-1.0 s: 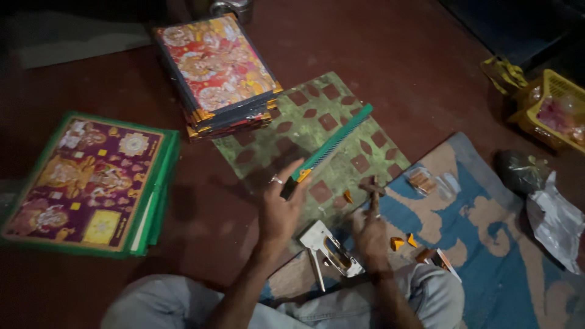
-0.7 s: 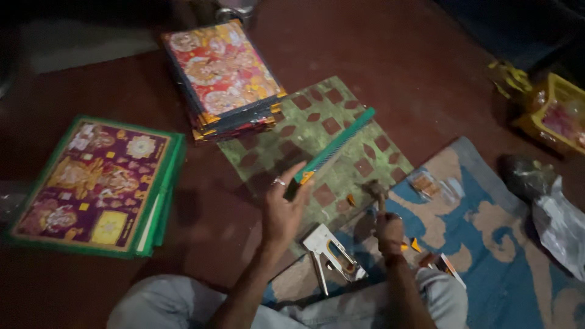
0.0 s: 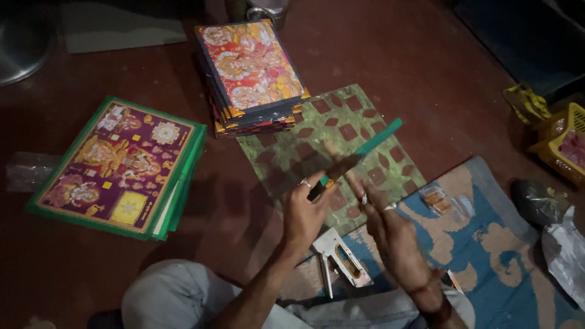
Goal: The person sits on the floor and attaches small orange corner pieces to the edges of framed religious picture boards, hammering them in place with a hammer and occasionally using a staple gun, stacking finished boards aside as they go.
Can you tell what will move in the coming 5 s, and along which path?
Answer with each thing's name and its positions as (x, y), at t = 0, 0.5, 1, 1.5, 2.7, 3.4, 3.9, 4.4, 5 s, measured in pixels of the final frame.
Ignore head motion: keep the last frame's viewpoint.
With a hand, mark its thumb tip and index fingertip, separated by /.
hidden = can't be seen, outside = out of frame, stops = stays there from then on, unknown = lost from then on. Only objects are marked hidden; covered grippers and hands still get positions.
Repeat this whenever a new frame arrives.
green-edged framed picture board: (358, 157) (360, 155) (347, 169) (303, 193) (322, 187) (300, 186) (291, 188) (293, 194) (295, 193)
small hammer with wooden handle: (357, 189) (367, 187) (419, 201) (391, 211) (404, 214) stops
small orange corner piece: (362, 208) (362, 208) (362, 208) (362, 208) (375, 170) (357, 172) (354, 174) (363, 181) (362, 176)
left hand: (335, 185)/(327, 171) (335, 188)/(328, 172) (317, 187)/(311, 171) (255, 197)/(254, 177) (337, 179)/(337, 165) (354, 185)/(341, 171) (355, 185)/(349, 170) (355, 188)/(348, 176) (356, 186)/(354, 167)
right hand: (376, 210)/(376, 184) (372, 209)/(372, 185) (417, 214)/(418, 204) (377, 212)/(381, 208) (378, 176)/(377, 165) (353, 178)/(353, 161) (359, 173)/(350, 167) (364, 173)/(360, 175) (365, 170)/(359, 173)

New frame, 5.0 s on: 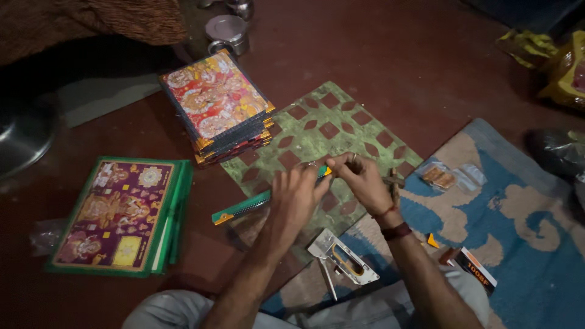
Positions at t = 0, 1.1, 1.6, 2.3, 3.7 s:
green-edged framed picture board: (269, 203) (274, 208) (272, 206) (276, 209) (277, 211)
white metal staple gun: (342, 259) (342, 259) (330, 254) (367, 222) (341, 170)
left hand: (328, 181)/(320, 164) (333, 176)/(318, 173) (327, 168)/(316, 168) (331, 169)/(320, 167) (325, 166)/(318, 166)
right hand: (332, 164)/(330, 167) (335, 173)/(331, 164) (334, 258)/(348, 252) (385, 227)/(380, 227) (344, 161)/(370, 159)

